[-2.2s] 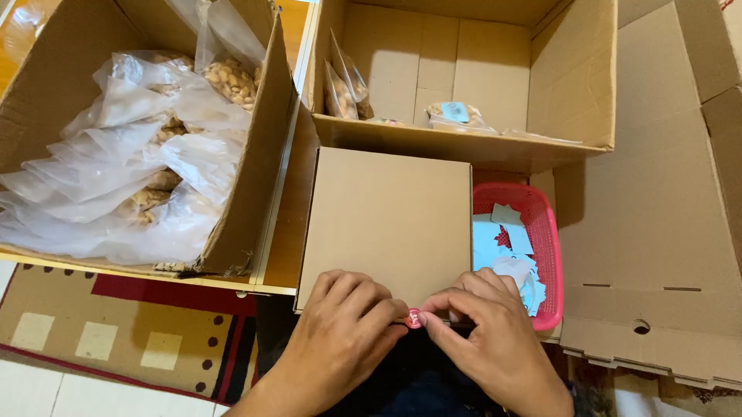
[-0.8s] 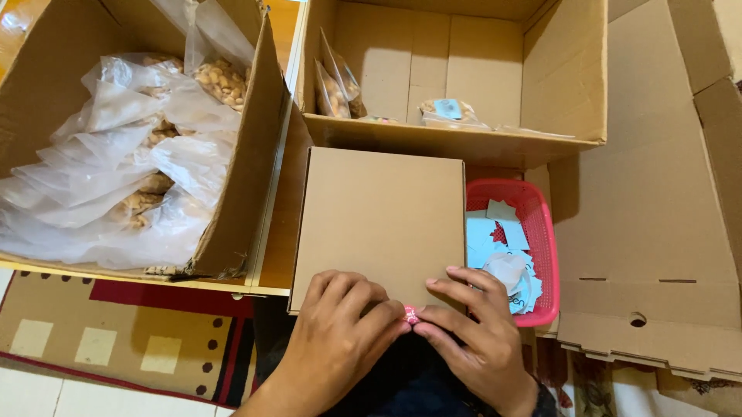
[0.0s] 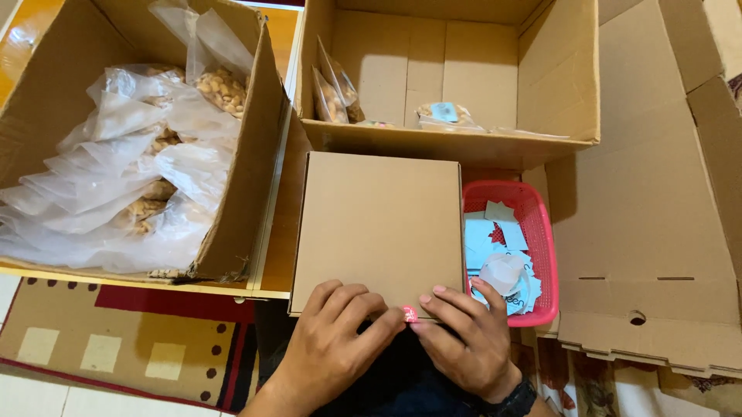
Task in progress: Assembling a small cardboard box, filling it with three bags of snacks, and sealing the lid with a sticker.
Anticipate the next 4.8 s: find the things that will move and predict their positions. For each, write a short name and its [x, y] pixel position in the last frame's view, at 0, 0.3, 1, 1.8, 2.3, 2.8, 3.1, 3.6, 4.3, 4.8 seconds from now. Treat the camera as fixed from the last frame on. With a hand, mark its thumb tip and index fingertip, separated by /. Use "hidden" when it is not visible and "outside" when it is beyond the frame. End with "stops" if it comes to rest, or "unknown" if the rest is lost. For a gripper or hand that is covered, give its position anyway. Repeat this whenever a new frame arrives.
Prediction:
left hand: [401, 313]/[397, 314] [387, 321]/[393, 315] [303, 253]/[305, 208] [288, 237]/[313, 207] [296, 246]/[307, 205] [298, 244]/[313, 200] [300, 243]/[315, 199] [297, 243]/[314, 200] [305, 280]/[321, 274] [660, 408]/[659, 400]
right hand: [420, 325]/[418, 325] [420, 323]/[415, 316] [470, 265]/[453, 227] [469, 258]/[450, 223] [477, 263]/[454, 229] [400, 330]/[478, 276] [404, 310]/[474, 277] [448, 322]/[449, 275] [580, 299]/[582, 291] outside

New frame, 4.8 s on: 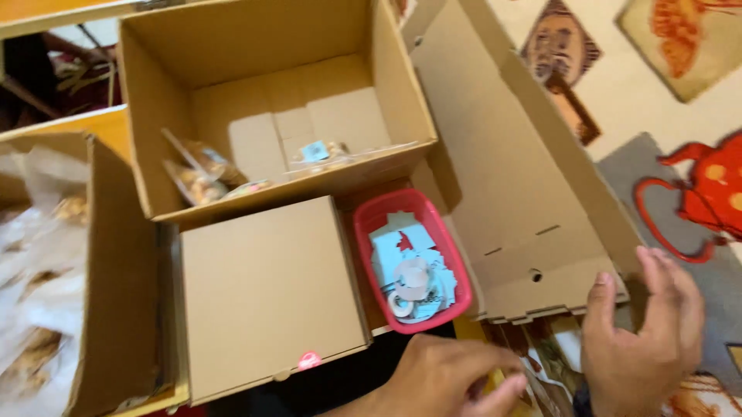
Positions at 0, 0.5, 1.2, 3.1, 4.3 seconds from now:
foldable cardboard box blank: [504, 162] [504, 162] [497, 159] hidden [282, 244]
left hand: [521, 375]/[521, 366] [589, 271]/[584, 282] [577, 248]/[565, 256] [275, 335]/[265, 226] [128, 392]/[151, 328]
right hand: [616, 269]/[643, 250] [612, 292]/[669, 275] [587, 300]/[636, 276] unknown

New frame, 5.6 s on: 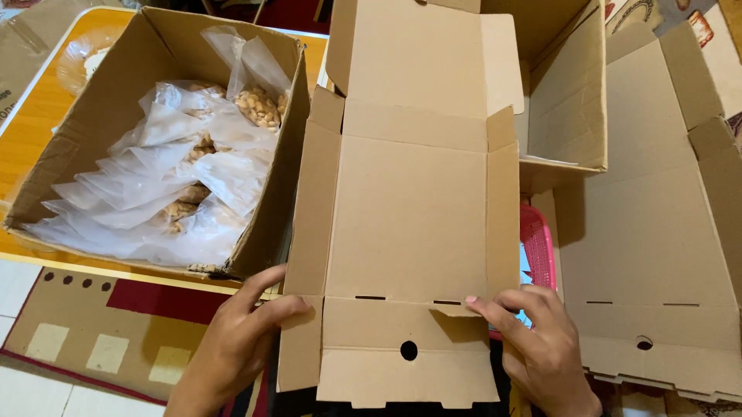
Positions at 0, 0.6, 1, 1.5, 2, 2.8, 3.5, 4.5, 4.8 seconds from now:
foldable cardboard box blank: [409, 203] [413, 214] [416, 215] [418, 215] [417, 210] [421, 204] [412, 235] stops
left hand: [274, 313]/[302, 307] [302, 311]/[311, 294] [324, 310]/[320, 296] [332, 360]/[331, 293] [332, 285]/[325, 267] [358, 286]/[362, 260] [359, 326]/[344, 310] [374, 322]/[354, 325] [371, 344]/[352, 316]
right hand: [519, 314]/[474, 298] [502, 315]/[464, 308] [490, 324]/[484, 313] [485, 342]/[482, 310] [486, 317]/[505, 294] [455, 316]/[472, 263] [460, 333]/[466, 323] [454, 339]/[457, 331] [440, 371]/[472, 311]

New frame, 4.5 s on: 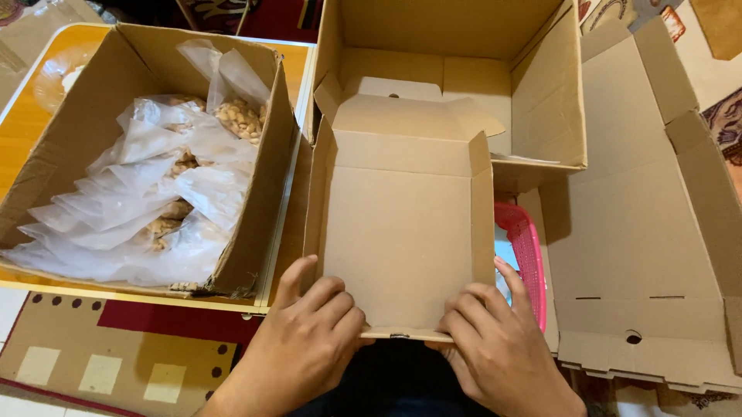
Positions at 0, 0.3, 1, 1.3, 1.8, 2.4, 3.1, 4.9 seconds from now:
foldable cardboard box blank: [399, 240] [400, 241] [403, 244] [395, 245] [385, 250] [386, 255] [393, 261] [409, 226]
left hand: [366, 325]/[346, 330] [364, 347]/[344, 320] [363, 357]/[323, 339] [365, 354]/[331, 331] [311, 227]/[292, 168] [307, 196]/[313, 156] [311, 188]/[291, 164] [284, 211]/[294, 177]
right hand: [447, 338]/[450, 331] [433, 371]/[463, 310] [484, 102]/[523, 49] [490, 115]/[488, 88] [473, 142]/[476, 118] [465, 166]/[479, 143] [443, 164]/[458, 174] [519, 215]/[505, 177]

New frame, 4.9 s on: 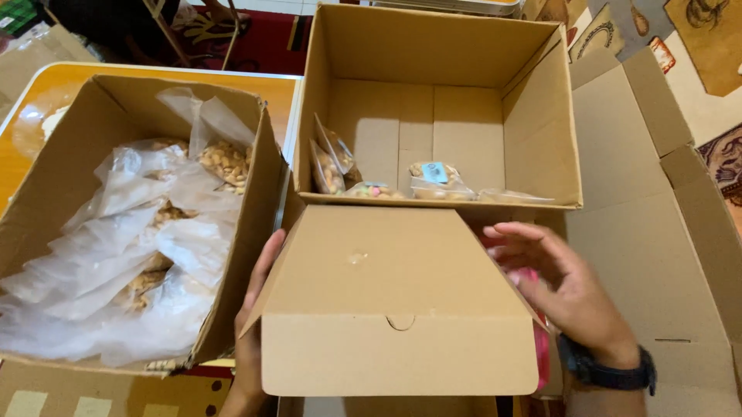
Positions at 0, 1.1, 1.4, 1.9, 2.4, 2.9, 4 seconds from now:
foldable cardboard box blank: [394, 301] [384, 292] [381, 342] stops
labeled bag of round colorful snacks: [510, 196] [509, 169] [595, 136] outside outside [413, 364] [441, 376]
left hand: [262, 286]/[276, 235] [216, 384]/[240, 318] outside/[245, 376] outside outside/[447, 379] [398, 388]/[376, 320] outside/[464, 367]
right hand: [511, 272]/[495, 231] [542, 146]/[538, 147] [705, 118]/[681, 114] outside [559, 384]/[554, 342] outside/[473, 388] outside/[472, 363]

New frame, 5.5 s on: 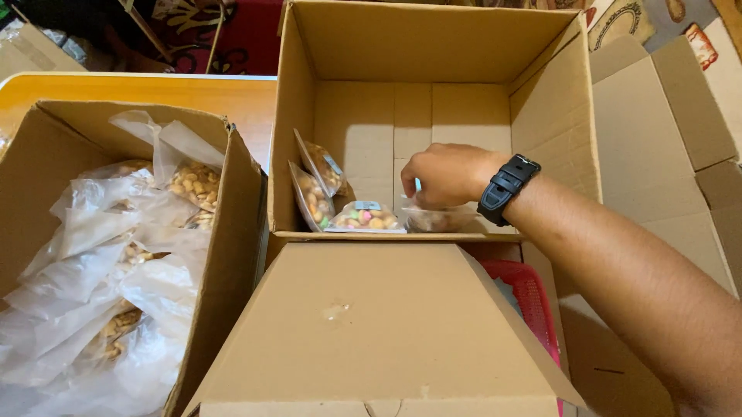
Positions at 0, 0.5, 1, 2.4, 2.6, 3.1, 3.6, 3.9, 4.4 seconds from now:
foldable cardboard box blank: hidden hidden [377, 356] outside outside outside [380, 416] outside outside
labeled bag of golden nut snacks: [420, 191] [417, 203] [418, 174] outside outside outside outside outside outside
right hand: [418, 197]/[413, 197] [418, 201]/[416, 201] [449, 133]/[446, 137] outside outside/[360, 407] [352, 402]/[350, 349] outside/[327, 399] outside/[316, 414] outside/[392, 414]

